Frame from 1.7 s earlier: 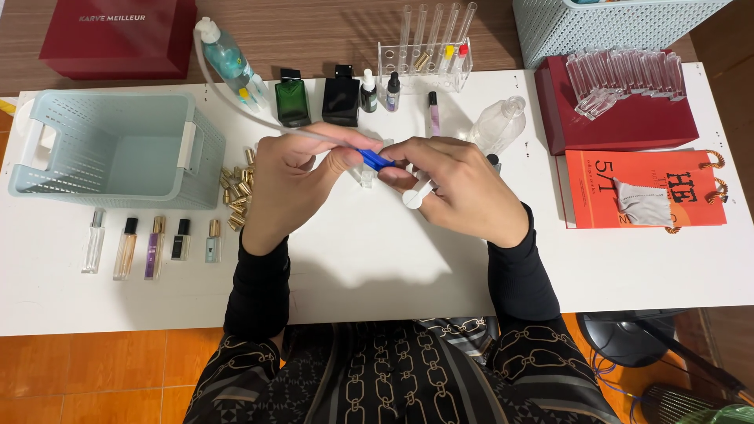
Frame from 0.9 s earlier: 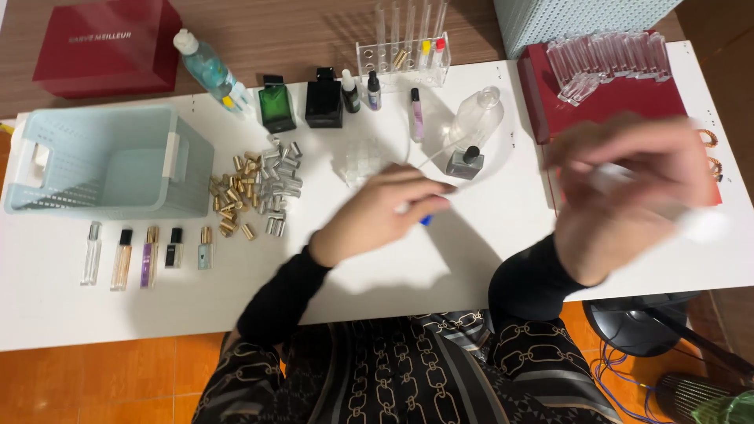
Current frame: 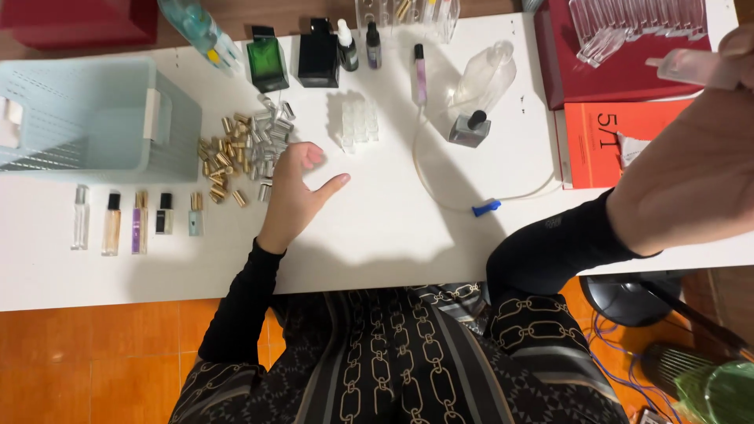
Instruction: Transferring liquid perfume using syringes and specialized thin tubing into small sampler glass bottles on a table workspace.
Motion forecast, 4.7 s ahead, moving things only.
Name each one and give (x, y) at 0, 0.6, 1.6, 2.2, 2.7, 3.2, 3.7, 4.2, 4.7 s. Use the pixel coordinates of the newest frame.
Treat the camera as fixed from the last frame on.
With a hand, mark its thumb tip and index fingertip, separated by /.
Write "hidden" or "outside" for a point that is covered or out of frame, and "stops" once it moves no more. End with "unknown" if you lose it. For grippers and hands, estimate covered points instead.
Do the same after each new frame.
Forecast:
clear plastic syringe: (709, 69) (678, 86) (691, 82) (726, 86) (677, 65) (651, 54) (659, 73) (506, 150) (434, 178)
small clear glass sampler bottle: hidden hidden hidden hidden hidden hidden (604, 63) (451, 146) (382, 167)
left hand: (345, 180)/(320, 158) (357, 169)/(336, 162) (351, 169)/(344, 151) (355, 169)/(349, 154) (366, 163)/(362, 148) (356, 157)/(348, 144) outside outside/(253, 413) outside/(226, 421)
right hand: outside/(714, 141) outside/(714, 92) outside/(714, 82) outside (739, 72)/(732, 71) (616, 61)/(640, 78) (608, 86)/(634, 73) (466, 163)/(477, 134) (393, 189)/(393, 153)

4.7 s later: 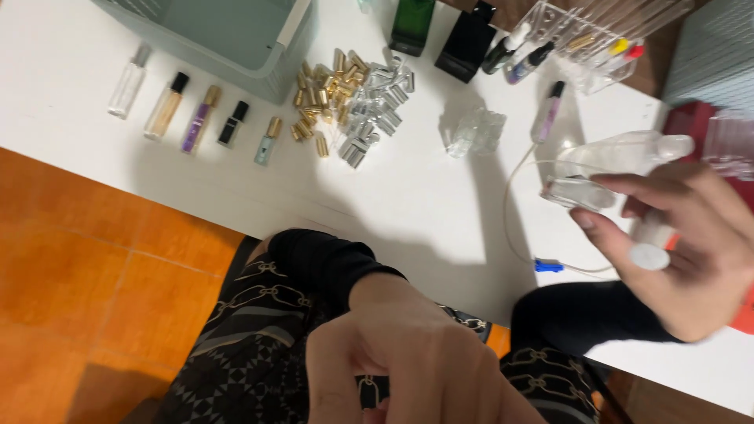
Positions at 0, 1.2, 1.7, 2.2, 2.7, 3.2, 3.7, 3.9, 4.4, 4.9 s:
clear plastic syringe: (652, 236) (708, 262) (680, 248) outside outside outside outside (753, 199) (743, 203) outside
small clear glass sampler bottle: (581, 193) (623, 207) (636, 212) (607, 189) (599, 201) (597, 203) (600, 208) (603, 210) (602, 211) (590, 203)
left hand: (383, 418)/(382, 397) outside/(416, 407) (607, 239)/(651, 186) (597, 204)/(625, 173) (600, 217)/(624, 186) (597, 223)/(624, 191) (599, 229)/(629, 196) (601, 230)/(632, 198) (600, 233)/(632, 199) (593, 223)/(619, 190)
right hand: (577, 219)/(609, 188) (622, 235)/(650, 201) (623, 229)/(660, 197) outside outside outside outside outside outside outside

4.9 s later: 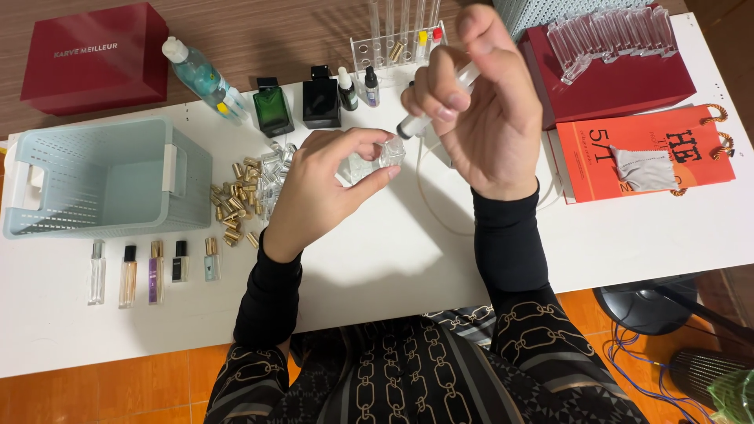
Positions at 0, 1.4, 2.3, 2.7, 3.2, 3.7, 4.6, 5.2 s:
clear plastic syringe: (442, 98) hidden (561, 64) (465, 98) (395, 123) (386, 123) (390, 127) (373, 145)
thin tube with blue connector: (451, 230) (506, 184) (342, 199) (296, 187) (290, 198) (290, 194) (284, 182) (299, 140)
small clear glass sampler bottle: (372, 160) (396, 193) stops
left hand: (394, 172)/(388, 138) (502, 191)/(494, 181) (354, 162)/(356, 152) (307, 148)/(313, 123) (292, 131)/(304, 110) (310, 136)/(307, 113) (308, 129)/(304, 118) (288, 132)/(301, 135)

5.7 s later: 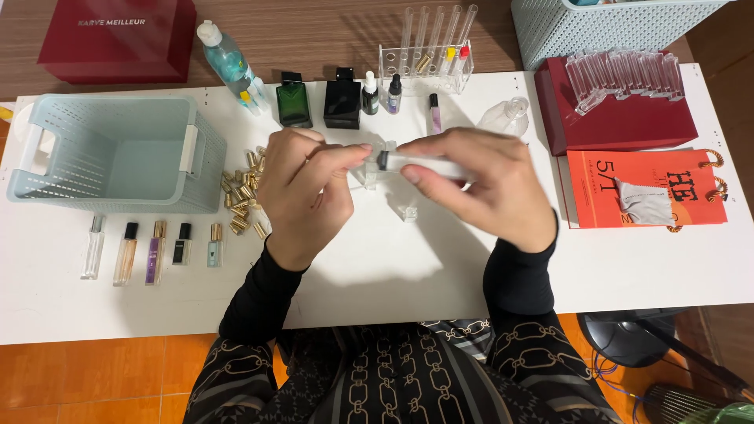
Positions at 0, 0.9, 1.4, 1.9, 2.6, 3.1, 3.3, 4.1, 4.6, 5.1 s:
clear plastic syringe: (431, 167) (591, 133) (599, 121) (398, 150) (319, 149) (321, 160) (320, 164) (334, 161) (363, 160) (383, 154)
thin tube with blue connector: (368, 157) (379, 159) (375, 155) (328, 167) (271, 111) (257, 108) (248, 102) (256, 106) (264, 117) (289, 116)
left hand: (342, 151)/(359, 151) (382, 163)/(389, 171) (377, 166)/(386, 108) (351, 154)/(390, 127) (270, 130)/(315, 136) (267, 129)/(301, 133) (255, 126)/(289, 131) (265, 126)/(301, 124) (289, 124)/(330, 117) (309, 131)/(337, 124)
right hand: (411, 174)/(414, 153) (582, 137)/(582, 112) (596, 120)/(593, 106) (411, 148)/(424, 102) (356, 194)/(374, 183) (371, 213)/(390, 202) (374, 217)/(394, 206) (400, 216)/(416, 204) (424, 216)/(443, 201) (431, 211)/(460, 161)

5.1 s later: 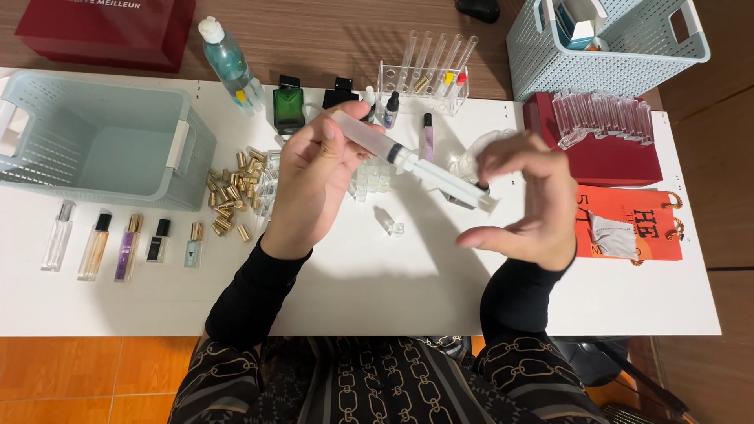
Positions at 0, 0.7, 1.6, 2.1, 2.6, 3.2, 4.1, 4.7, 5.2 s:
clear plastic syringe: (403, 158) (715, 128) (547, 149) (539, 155) (528, 156) (529, 165) (414, 219) (410, 212) (415, 221)
thin tube with blue connector: (312, 108) (427, 192) (411, 274) (398, 264) (401, 261) (400, 267) (407, 208) (397, 195) (384, 195)
left hand: (332, 127)/(359, 123) (390, 203)/(420, 184) (433, 188)/(448, 188) (431, 191)/(441, 179) (431, 192)/(440, 182) (436, 196)/(443, 198) (248, 97)/(278, 102) (301, 145)/(303, 122) (371, 157)/(376, 148)
right hand: (451, 219)/(482, 173) (750, 181)/(729, 144) (663, 149)/(560, 175) (648, 139)/(552, 174) (632, 134)/(550, 178) (630, 135)/(551, 182) (394, 248)/(390, 192) (411, 219)/(398, 199) (400, 225)/(390, 203)

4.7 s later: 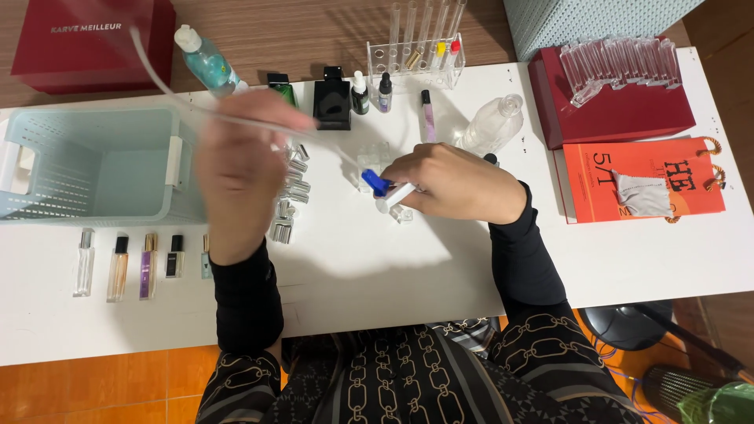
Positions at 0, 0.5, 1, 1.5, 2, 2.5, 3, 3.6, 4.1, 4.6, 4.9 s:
clear plastic syringe: (398, 196) (400, 205) (404, 184) (408, 181) (415, 190) (411, 193) (412, 200) (543, 142) (687, 166) (682, 175) (622, 153)
thin tube with blue connector: (375, 181) (354, 185) (355, 164) (352, 153) (363, 161) (371, 190) (374, 200) (411, 231) (438, 254) (507, 238) (507, 238)
left hand: (253, 145)/(255, 120) (338, 145)/(342, 135) (342, 141)/(358, 127) (354, 151)/(359, 120) (352, 152)/(361, 138) (367, 184)/(371, 174) (368, 195)/(371, 187) (380, 215)/(371, 215) (437, 242)/(449, 223) (487, 243)/(488, 199) (395, 260)/(391, 237)
right hand: (399, 202)/(384, 183) (385, 212)/(373, 189) (402, 182)/(378, 166) (399, 182)/(388, 169) (386, 190)/(376, 160) (380, 194)/(386, 175) (374, 211)/(393, 185) (496, 136)/(487, 126) (730, 195)/(716, 173) outside/(726, 192) (701, 186)/(656, 182)

